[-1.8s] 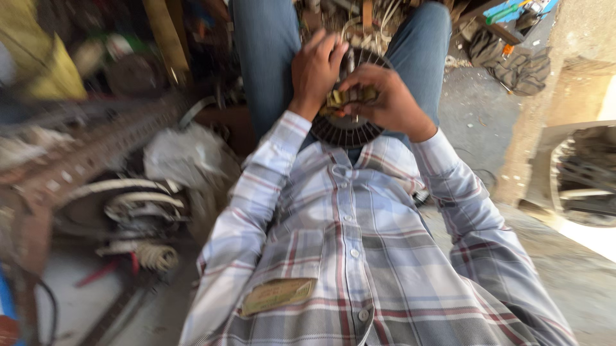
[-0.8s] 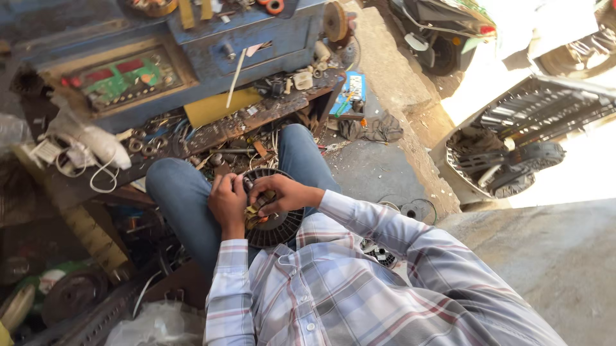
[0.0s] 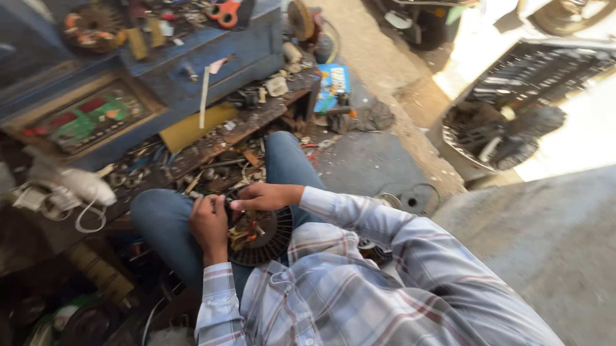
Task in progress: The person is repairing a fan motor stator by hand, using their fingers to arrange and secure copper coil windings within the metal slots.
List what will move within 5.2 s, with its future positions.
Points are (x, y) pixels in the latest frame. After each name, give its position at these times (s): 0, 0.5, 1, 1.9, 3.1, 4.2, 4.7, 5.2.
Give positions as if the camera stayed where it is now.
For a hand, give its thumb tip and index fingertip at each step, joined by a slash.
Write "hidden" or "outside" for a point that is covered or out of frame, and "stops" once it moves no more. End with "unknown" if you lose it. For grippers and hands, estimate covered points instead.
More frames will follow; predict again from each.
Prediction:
left hand: (221, 195)/(217, 199) (214, 200)/(208, 209) (262, 238)/(255, 230) (226, 232)/(215, 236) (213, 190)/(205, 199) (211, 202)/(208, 207) (244, 213)/(241, 214) (265, 243)/(263, 239)
right hand: (234, 206)/(237, 215) (237, 202)/(226, 203) (253, 210)/(230, 202) (256, 241)/(243, 227) (229, 213)/(225, 209) (268, 243)/(261, 228) (242, 207)/(236, 207) (260, 218)/(255, 207)

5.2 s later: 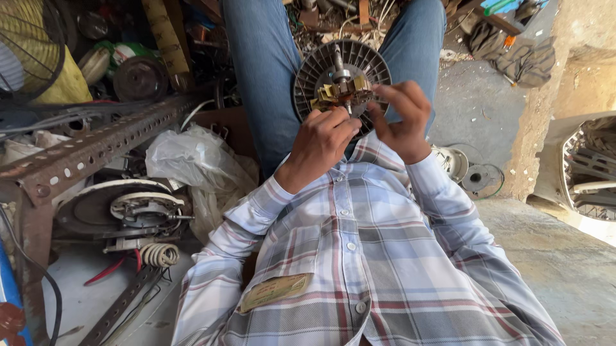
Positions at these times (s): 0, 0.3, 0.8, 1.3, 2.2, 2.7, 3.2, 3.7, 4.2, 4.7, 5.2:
left hand: (356, 131)/(357, 126) (363, 138)/(364, 133) (328, 85)/(316, 89) (349, 30)/(337, 29) (334, 71)/(321, 76) (360, 65)/(348, 78) (340, 137)/(330, 136) (353, 43)/(343, 40) (350, 120)/(348, 126) (330, 52)/(322, 61) (360, 24)/(350, 38)
right hand: (370, 102)/(376, 87) (361, 103)/(360, 97) (352, 120)/(350, 105) (346, 60)/(343, 53) (352, 130)/(351, 106) (352, 70)/(349, 64) (360, 111)/(354, 100) (370, 63)/(375, 67) (371, 62)/(363, 57) (349, 118)/(346, 101) (349, 66)/(343, 62)

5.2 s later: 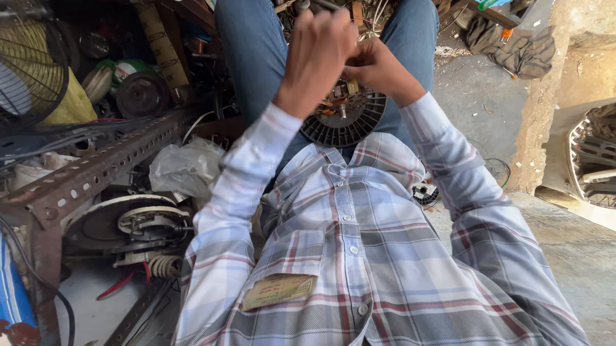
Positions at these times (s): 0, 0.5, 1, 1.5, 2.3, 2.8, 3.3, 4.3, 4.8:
fan motor stator with shaft and copper windings: (340, 93) (340, 93) (338, 98) (333, 104) (340, 98) (343, 94) (342, 99) (352, 118) (352, 113)
left hand: (347, 32)/(338, 45) (341, 141)/(338, 129) (318, 78)/(314, 77) (339, 42)/(334, 47) (326, 95)/(313, 99) (353, 22)/(345, 28) (340, 141)/(341, 135) (334, 80)/(329, 80) (330, 73)/(326, 75)
right hand: (340, 72)/(334, 69) (360, 93)/(355, 87) (345, 132)/(344, 111) (338, 80)/(334, 77) (350, 128)/(346, 112) (346, 66)/(343, 60) (367, 75)/(369, 69) (379, 112)/(369, 108) (379, 105)/(368, 103)

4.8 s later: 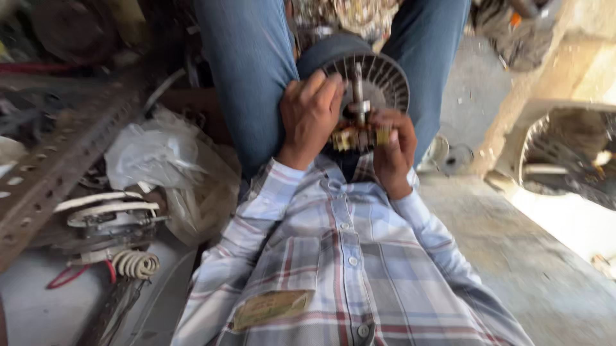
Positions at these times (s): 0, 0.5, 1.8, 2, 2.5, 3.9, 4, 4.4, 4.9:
fan motor stator with shaft and copper windings: (361, 136) (360, 127) (353, 129) (356, 137) (359, 120) (358, 123) (359, 129) (361, 139) (355, 132)
left hand: (343, 81)/(337, 80) (343, 80)/(335, 78) (372, 167)/(361, 162) (354, 185)/(348, 180) (351, 86)/(338, 89) (380, 63)/(372, 63) (384, 97)/(378, 96) (353, 175)/(355, 171) (359, 63)/(349, 70)
right hand: (394, 134)/(381, 125) (363, 140)/(364, 140) (368, 106)/(360, 102) (379, 127)/(381, 127) (384, 132)/(394, 132) (357, 87)/(356, 81) (363, 94)/(362, 92) (383, 145)/(379, 144) (377, 149)/(395, 142)

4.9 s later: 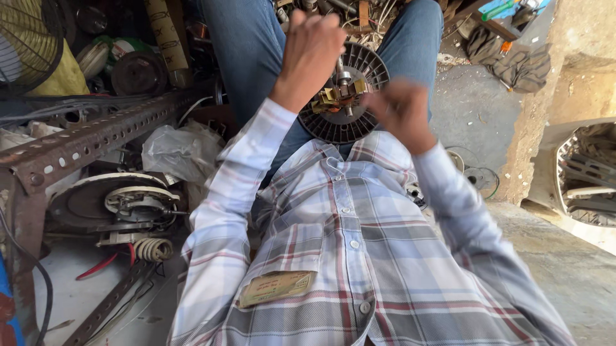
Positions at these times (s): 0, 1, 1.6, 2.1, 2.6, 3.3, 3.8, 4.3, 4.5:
fan motor stator with shaft and copper windings: (345, 93) (346, 90) (348, 94) (350, 90) (348, 88) (361, 101) stops
left hand: (342, 37)/(335, 44) (353, 126)/(351, 129) (336, 71)/(321, 70) (353, 27)/(337, 29) (363, 125)/(353, 126) (361, 138)/(356, 133) (351, 81)/(340, 95) (352, 71)/(338, 81) (363, 61)/(350, 61)
right hand: (362, 98)/(379, 95) (366, 70)/(360, 67) (353, 131)/(349, 108) (349, 61)/(352, 59) (364, 75)/(359, 71) (372, 110)/(382, 87) (368, 134)/(367, 113) (368, 131)/(369, 111) (375, 113)/(375, 104)

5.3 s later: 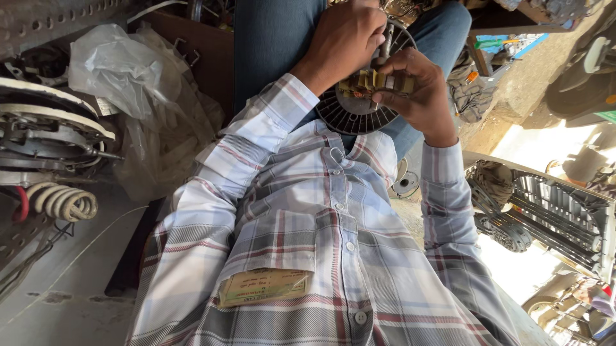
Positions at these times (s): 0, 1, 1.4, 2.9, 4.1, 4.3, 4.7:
fan motor stator with shaft and copper windings: (379, 83) (367, 78) (369, 79) (382, 92) (385, 87) (397, 89) (382, 81)
left hand: (386, 34)/(370, 36) (361, 31)/(363, 21) (373, 26)/(363, 24) (354, 144)/(348, 142) (366, 145)/(372, 130) (375, 110)/(364, 114) (399, 22)/(387, 24)
right hand: (370, 99)/(383, 75) (371, 99)/(380, 90) (380, 96)/(382, 90) (382, 122)/(382, 109) (415, 75)/(416, 81) (384, 122)/(392, 104) (389, 114)/(393, 107)

